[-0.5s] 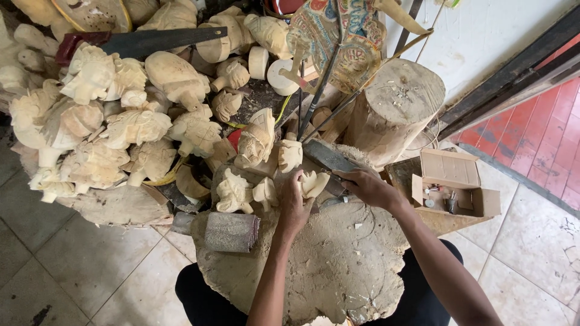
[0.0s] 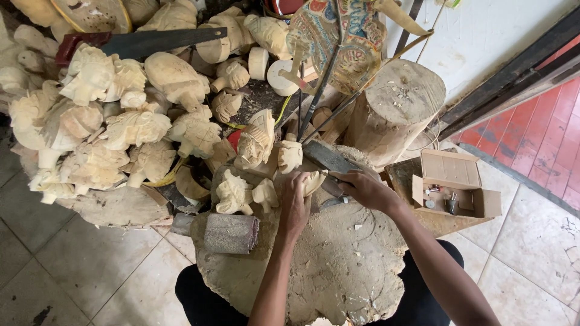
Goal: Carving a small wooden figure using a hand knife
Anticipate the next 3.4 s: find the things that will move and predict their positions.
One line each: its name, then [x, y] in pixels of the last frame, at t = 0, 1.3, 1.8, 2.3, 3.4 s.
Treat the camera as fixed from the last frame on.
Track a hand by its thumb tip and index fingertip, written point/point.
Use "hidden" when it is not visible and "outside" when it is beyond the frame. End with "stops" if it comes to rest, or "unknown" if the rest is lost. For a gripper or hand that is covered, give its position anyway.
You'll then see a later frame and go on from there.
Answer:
carving knife: [341, 179] [329, 182] [329, 182] [323, 192] [328, 181]
left hand: [311, 195]/[308, 175] [311, 194]/[305, 170] [310, 194]/[303, 169] [311, 193]/[299, 169] [313, 190]/[297, 165]
right hand: [339, 187]/[333, 178] [334, 190]/[323, 178] [332, 190]/[325, 177] [324, 201]/[320, 195] [327, 187]/[321, 170]

